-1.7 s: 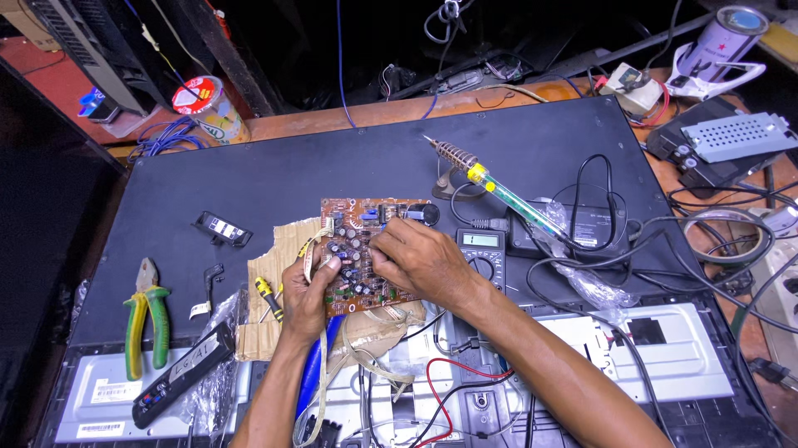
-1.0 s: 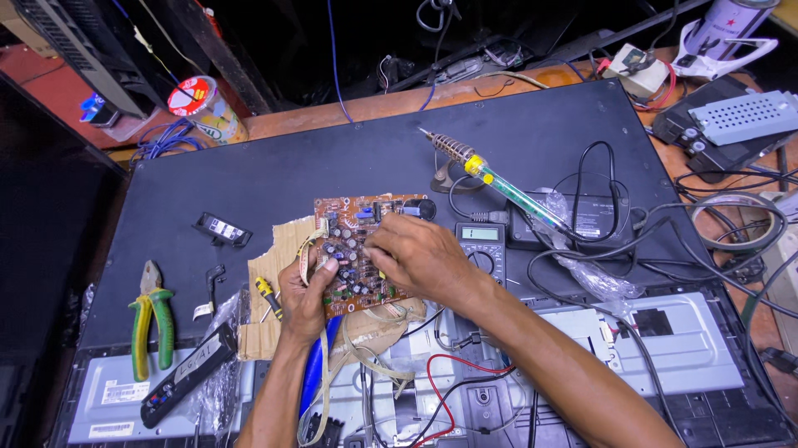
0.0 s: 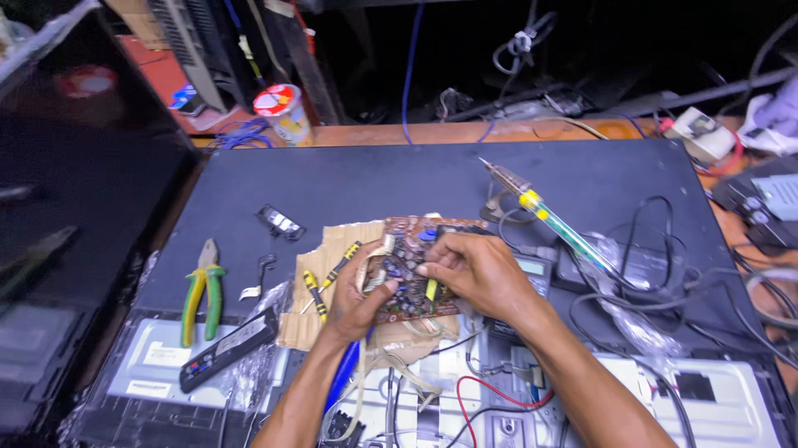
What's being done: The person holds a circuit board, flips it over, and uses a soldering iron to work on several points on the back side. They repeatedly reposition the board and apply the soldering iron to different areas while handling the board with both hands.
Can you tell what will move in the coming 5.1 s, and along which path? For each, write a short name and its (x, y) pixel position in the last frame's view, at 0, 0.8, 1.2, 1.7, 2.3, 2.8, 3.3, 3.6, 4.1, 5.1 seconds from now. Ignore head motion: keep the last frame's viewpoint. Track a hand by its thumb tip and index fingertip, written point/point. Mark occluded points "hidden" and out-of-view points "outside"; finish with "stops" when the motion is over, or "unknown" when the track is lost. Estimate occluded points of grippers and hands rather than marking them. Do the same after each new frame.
brown and green circuit board: (428, 270) (421, 265) (420, 267) (422, 267) (423, 268) (425, 268) (421, 265) (421, 267) (425, 274) (393, 250)
left hand: (397, 281)/(393, 246) (388, 276)/(392, 256) (387, 276)/(391, 264) (390, 273)/(394, 260) (391, 277)/(393, 266) (394, 276)/(396, 268) (386, 275)/(390, 260) (380, 269)/(387, 247) (384, 274)/(389, 251) (343, 268)/(346, 251)
right hand: (426, 274)/(429, 266) (427, 272)/(426, 269) (419, 275)/(427, 282) (417, 273)/(428, 275) (419, 275)/(431, 277) (427, 271)/(430, 271) (424, 271)/(426, 261) (432, 262)/(425, 256) (427, 268)/(417, 269) (417, 267)/(425, 237)

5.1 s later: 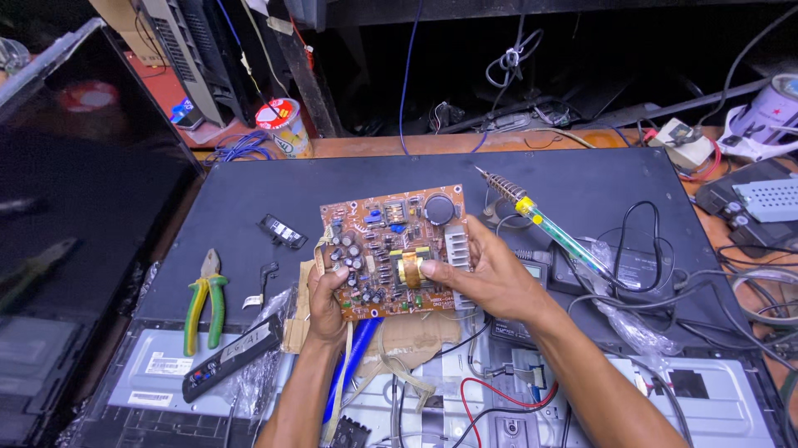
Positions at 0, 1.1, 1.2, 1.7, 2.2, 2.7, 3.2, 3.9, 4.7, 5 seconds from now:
brown and green circuit board: (397, 254) (381, 260) (381, 262) (388, 258) (386, 259) (411, 280) (427, 288) (423, 281) (419, 267) (420, 259)
left hand: (346, 272)/(349, 256) (377, 265)/(356, 265) (374, 263)/(356, 264) (373, 253)/(359, 254) (375, 259)/(361, 257) (418, 284)/(399, 282) (431, 297)/(411, 288) (411, 287)/(395, 281) (359, 289)/(351, 229) (410, 307)/(391, 269)
right hand: (421, 267)/(428, 239) (406, 298)/(412, 235) (404, 297)/(412, 236) (410, 281)/(410, 227) (406, 284)/(409, 232) (419, 266)/(416, 252) (434, 270)/(423, 256) (449, 256)/(456, 215) (456, 253)/(454, 219) (444, 259)/(455, 214)

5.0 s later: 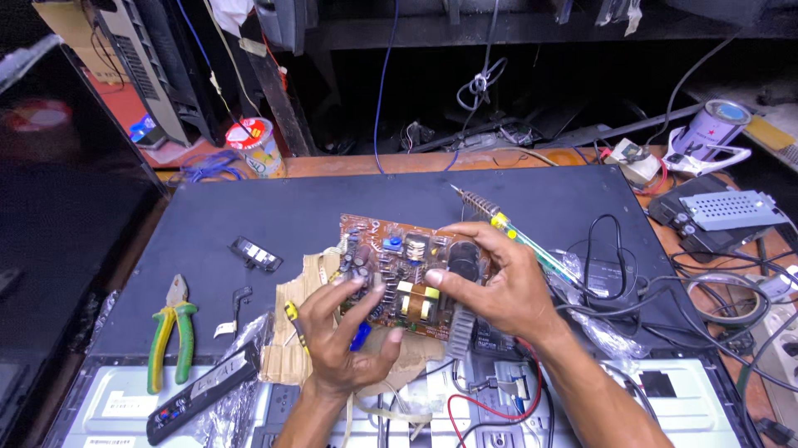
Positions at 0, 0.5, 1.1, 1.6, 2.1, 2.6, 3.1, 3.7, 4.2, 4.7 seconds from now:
brown and green circuit board: (407, 279) (391, 286) (395, 288) (393, 285) (395, 288) (401, 291) (405, 291) (399, 284) (392, 295) (395, 297)
left hand: (397, 328)/(377, 291) (371, 301)/(330, 270) (386, 312)/(339, 289) (382, 302)/(345, 277) (393, 306)/(358, 276) (396, 302)/(363, 275) (388, 295)/(361, 277) (374, 296)/(331, 260) (374, 302)/(329, 257) (380, 301)/(330, 261)
right hand: (431, 278)/(438, 233) (429, 293)/(427, 244) (415, 291)/(442, 255) (414, 284)/(437, 249) (417, 288)/(424, 256) (420, 286)/(434, 266) (432, 282)/(425, 240) (428, 309)/(427, 247) (418, 327)/(418, 264) (422, 340)/(421, 270)

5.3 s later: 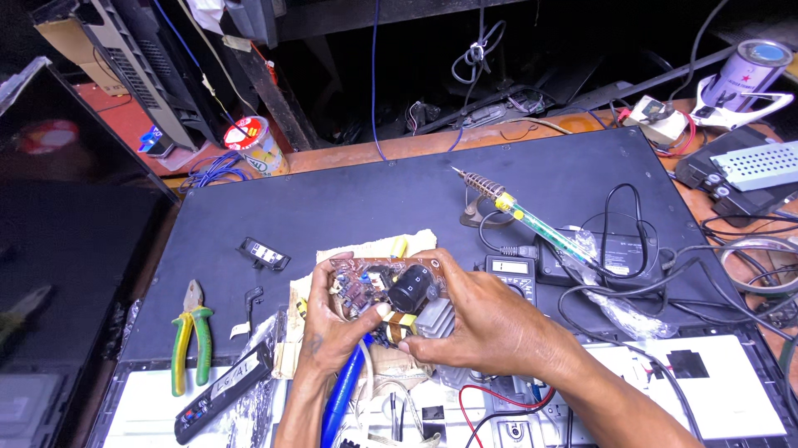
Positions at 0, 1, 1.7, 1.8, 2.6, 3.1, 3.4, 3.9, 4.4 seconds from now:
brown and green circuit board: (387, 300) (383, 305) (393, 309) (395, 309) (395, 292) (416, 242) (347, 298) (371, 295) (367, 285)
left hand: (383, 308)/(352, 258) (378, 310)/(343, 258) (387, 308)/(350, 259) (385, 307)/(350, 258) (370, 296)/(313, 250) (389, 347)/(369, 309) (337, 384)/(330, 292) (329, 325)/(344, 287) (329, 324)/(328, 279)
right hand: (408, 346)/(402, 271) (401, 348)/(398, 276) (404, 343)/(398, 274) (405, 340)/(404, 275) (432, 300)/(440, 234) (442, 252)/(505, 180) (402, 346)/(386, 316) (389, 382)/(344, 325) (395, 301)/(417, 221)

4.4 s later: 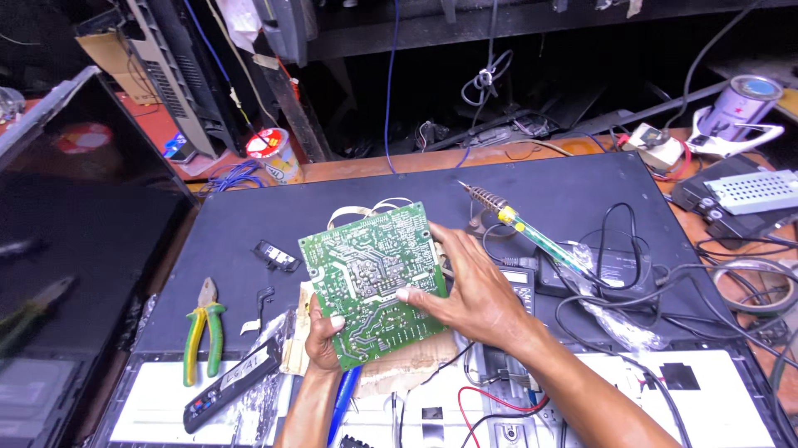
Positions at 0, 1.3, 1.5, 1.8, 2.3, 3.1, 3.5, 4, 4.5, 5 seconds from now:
brown and green circuit board: (377, 284) (411, 316) (426, 337) (469, 368) (489, 390) (440, 309) (412, 292) stops
left hand: (338, 320)/(339, 279) (379, 340)/(391, 317) (394, 372)/(419, 323) (462, 401)/(465, 373) (495, 438)/(490, 401) (430, 324)/(425, 299) (402, 290)/(399, 278) (400, 298)/(397, 289) (400, 296)/(397, 282) (409, 296)/(405, 293)
right hand: (403, 296)/(426, 225) (422, 299)/(429, 236) (449, 329)/(453, 294) (497, 369)/(503, 343) (532, 402)/(524, 370) (455, 303)/(468, 274) (421, 279)/(436, 250) (413, 285)/(432, 254) (416, 288)/(427, 251) (416, 281)/(424, 246)

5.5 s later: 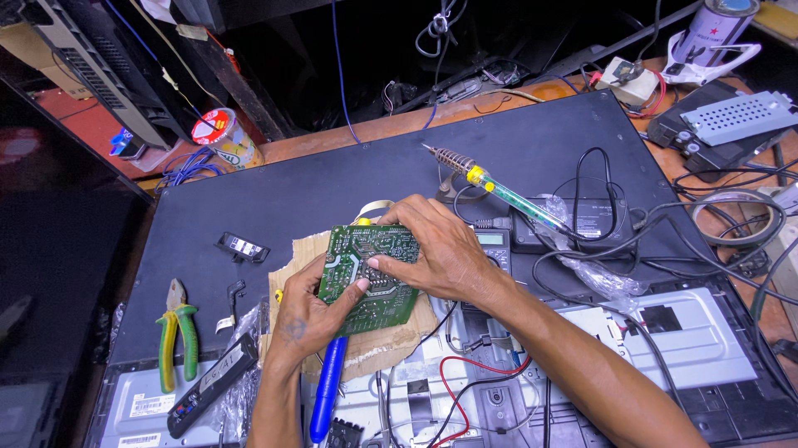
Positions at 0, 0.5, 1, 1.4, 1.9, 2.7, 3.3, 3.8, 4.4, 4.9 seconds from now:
brown and green circuit board: (369, 277) (367, 277) (354, 272) stops
green and yellow soldering iron: (487, 184) (487, 184) (487, 188) (520, 192) (459, 255) (440, 271) stops
left hand: (374, 279)/(363, 282) (364, 278)/(358, 277) (349, 272)/(338, 275) (342, 272)/(332, 275) (323, 264)/(325, 280) (334, 256)/(332, 271) stops
right hand: (373, 260)/(379, 226) (373, 263)/(377, 222) (497, 207)/(504, 186) (534, 215)/(543, 199) (474, 279)/(464, 251) (456, 286)/(446, 265) stops

